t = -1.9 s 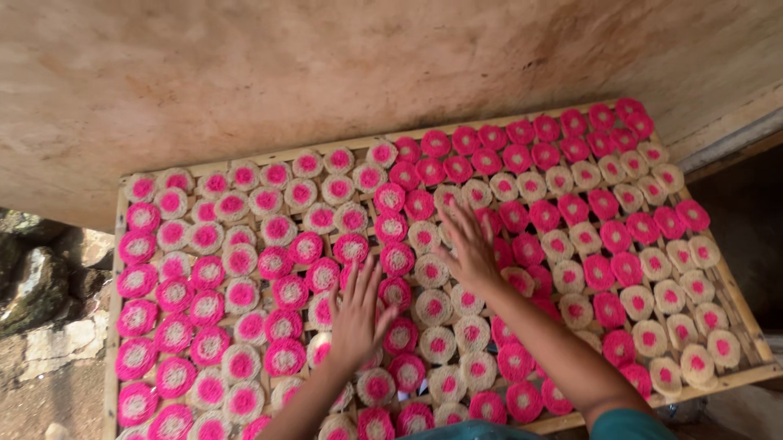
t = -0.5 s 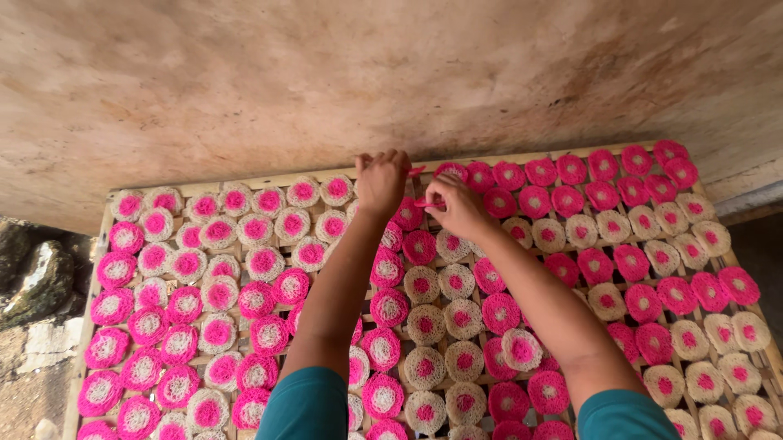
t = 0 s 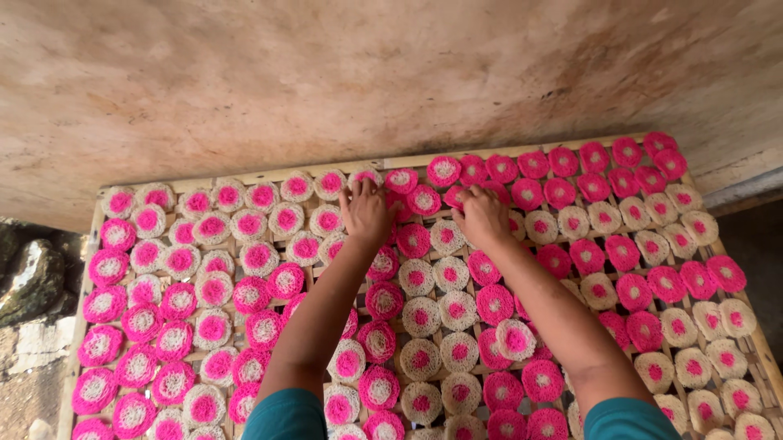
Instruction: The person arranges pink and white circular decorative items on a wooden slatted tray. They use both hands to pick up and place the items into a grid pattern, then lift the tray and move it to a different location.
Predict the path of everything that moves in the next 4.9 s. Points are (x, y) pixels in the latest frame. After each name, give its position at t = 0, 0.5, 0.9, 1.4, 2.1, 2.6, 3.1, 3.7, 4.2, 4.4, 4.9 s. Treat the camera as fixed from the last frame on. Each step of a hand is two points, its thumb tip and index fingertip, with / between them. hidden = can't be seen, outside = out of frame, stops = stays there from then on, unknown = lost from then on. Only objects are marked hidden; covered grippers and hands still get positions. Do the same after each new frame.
cream disc with pink center: (416, 277) (416, 277) (416, 277) (416, 277) (416, 277) (417, 265) (400, 265) stops
cream disc with pink center: (450, 274) (450, 274) (450, 274) (450, 274) (450, 274) (450, 274) (432, 279) (440, 266) stops
pink disc with cream center: (485, 268) (485, 268) (485, 268) (485, 268) (485, 268) (469, 255) (468, 247) stops
cream disc with pink center: (421, 317) (421, 317) (421, 317) (421, 317) (421, 317) (421, 317) (421, 317) (414, 297) (407, 300) stops
cream disc with pink center: (456, 310) (456, 310) (456, 310) (456, 310) (456, 310) (456, 310) (456, 310) (447, 301) (440, 302) stops
cream disc with large pink center: (515, 340) (515, 340) (515, 340) (515, 340) (515, 340) (515, 340) (515, 340) (515, 340) (515, 340) (515, 340) (497, 329)
pink disc with cream center: (494, 304) (494, 304) (494, 304) (494, 304) (494, 304) hidden hidden hidden (475, 301) (482, 296) (477, 278)
left hand: (401, 206)/(383, 187) (399, 211)/(399, 208) (423, 269)/(414, 226) (438, 249)/(410, 221) (407, 244)/(401, 238) (410, 276)/(406, 270) (408, 313)/(401, 293) (403, 320)/(405, 309) (407, 324)/(410, 305) (409, 344)/(404, 320) (399, 358)/(408, 345)
right hand: (457, 207)/(463, 195) (451, 232)/(456, 213) (440, 243)/(446, 238) (464, 242)/(474, 210) (483, 261)/(479, 246) (459, 276)/(462, 262) (442, 272)/(450, 267) (462, 296)/(465, 294) (476, 305)/(469, 289) (483, 289)/(487, 276) (480, 343)/(495, 317)

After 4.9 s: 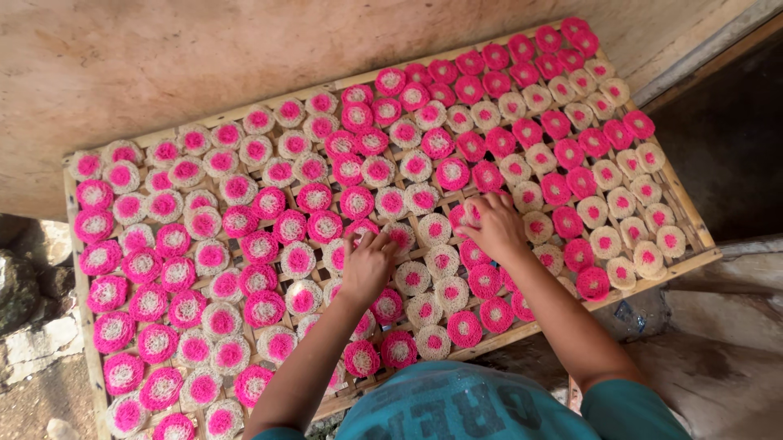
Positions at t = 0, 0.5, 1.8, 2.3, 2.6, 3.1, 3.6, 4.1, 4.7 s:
cream disc with large pink center: (473, 214) (474, 188) (269, 414) (245, 429) hidden hidden hidden hidden hidden
left hand: (390, 253)/(396, 240) (414, 241)/(436, 220) (267, 414)/(252, 405) (244, 422)/(226, 419) (257, 409)/(224, 399) (323, 329)/(305, 313) (395, 215)/(386, 209) (411, 250)/(401, 243) (424, 289)/(407, 272)
right hand: (460, 229)/(469, 202) (490, 193)/(489, 187) (296, 380)/(267, 382) (296, 403)/(269, 390) (317, 407)/(285, 395) (419, 219)/(410, 206) (434, 237)/(423, 222) (450, 248)/(446, 240) (460, 286)/(454, 272)

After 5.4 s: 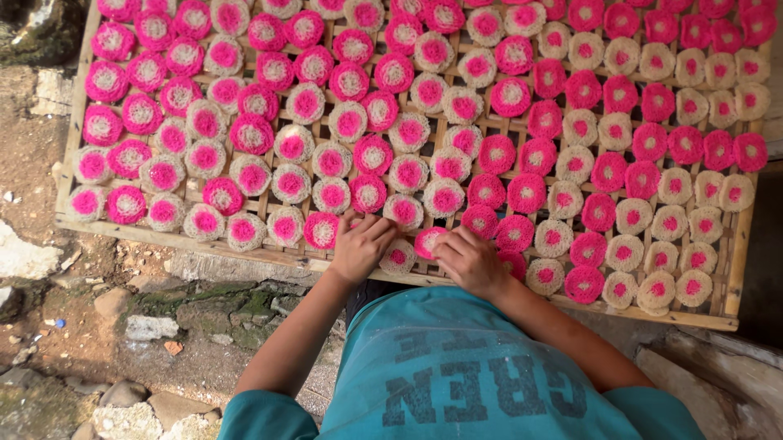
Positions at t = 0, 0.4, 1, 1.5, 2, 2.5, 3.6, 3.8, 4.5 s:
pink disc with cream center: (548, 77) (548, 77) (548, 77) (560, 78) (565, 79) (597, 61) stops
pink disc with cream center: (544, 119) (544, 119) (544, 119) (544, 119) (544, 119) (550, 116) (561, 103) stops
pink disc with cream center: hidden hidden hidden (499, 194) (499, 194) (499, 194) (513, 186) (503, 172) (495, 169)
pink disc with cream center: hidden hidden hidden (538, 197) (538, 197) (538, 197) (546, 186) (545, 182) (535, 177)
left hand: (393, 238)/(396, 231) (386, 268)/(395, 243) (475, 206)/(473, 157) (513, 125)/(518, 88) (499, 144)/(489, 126) (514, 162)/(507, 151) (498, 187)/(493, 178) (490, 191)/(493, 185) (484, 216)/(486, 197)
right hand: (434, 262)/(435, 251) (462, 267)/(464, 246) (506, 187)/(525, 152) (539, 95)/(551, 83) (559, 95)/(561, 95) (547, 125)/(554, 120) (548, 186)/(553, 184) (540, 202)/(544, 201) (514, 243)/(524, 237)

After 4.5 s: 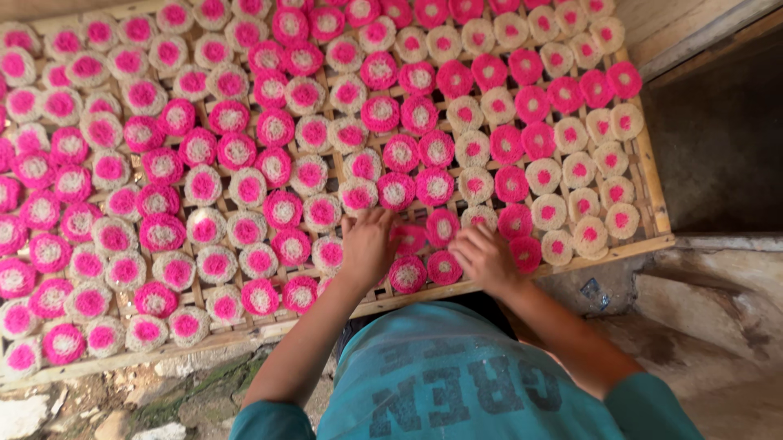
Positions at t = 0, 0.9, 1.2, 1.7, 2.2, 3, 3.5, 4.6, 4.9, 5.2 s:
left hand: (402, 238)/(397, 220) (441, 71)/(417, 24) (431, 16)/outside outside outside outside outside outside (437, 15)/outside (438, 3)/outside
right hand: (442, 250)/(449, 242) (482, 123)/(482, 113) (497, 77)/(496, 72) outside outside outside outside outside (502, 1)/outside outside

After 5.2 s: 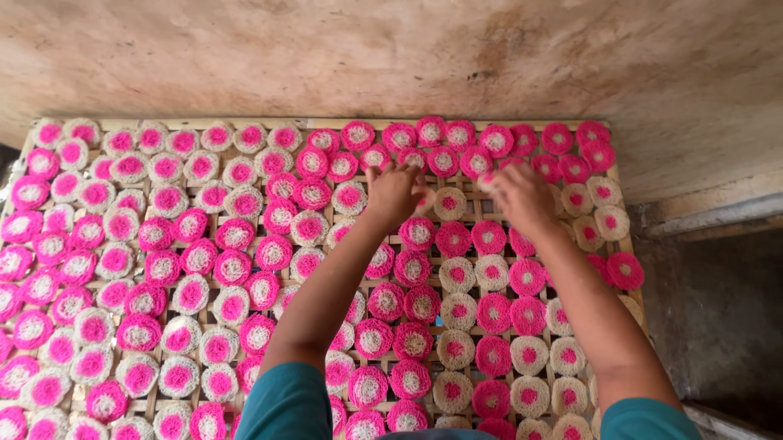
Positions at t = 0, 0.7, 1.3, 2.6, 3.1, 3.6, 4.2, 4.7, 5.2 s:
left hand: (423, 197)/(422, 182) (430, 219)/(434, 212) (454, 237)/(452, 232) (459, 303)/(462, 300) (456, 350)/(453, 342) (448, 389)/(459, 362) (444, 421)/(452, 396) outside/(459, 425) (461, 424)/(458, 406)
right hand: (488, 197)/(490, 186) (470, 219)/(473, 212) (504, 242)/(509, 244) (506, 322)/(508, 324) (499, 360)/(501, 353) (491, 397)/(493, 388) (490, 439)/(496, 430) outside/(586, 417) outside

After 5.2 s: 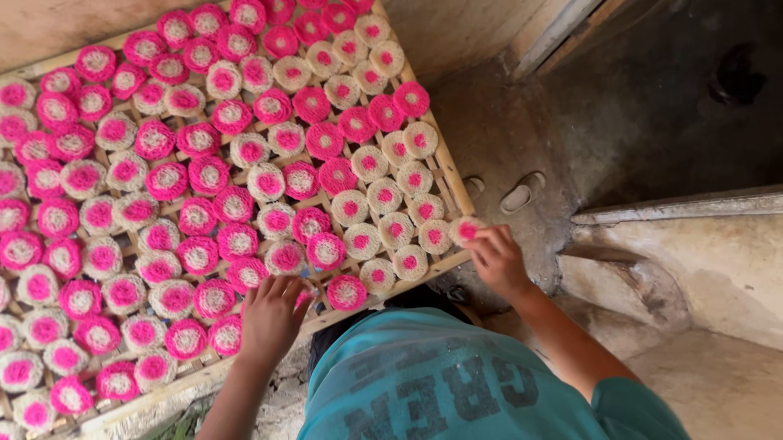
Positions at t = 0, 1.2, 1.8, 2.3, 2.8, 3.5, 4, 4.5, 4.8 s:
left hand: (310, 301)/(303, 286) (391, 300)/(380, 275) (382, 275)/(381, 263) (370, 253)/(363, 243) (363, 227)/(351, 212) (372, 230)/(362, 215) (381, 197)/(371, 185) (378, 204)/(378, 193) (352, 184)/(329, 163)
right hand: (467, 250)/(467, 246) (435, 221)/(438, 201) (432, 232)/(431, 226) (403, 246)/(402, 227) (413, 203)/(422, 176) (424, 160)/(431, 137) (434, 147)/(427, 143) (404, 152)/(408, 145) (410, 140)/(411, 129)

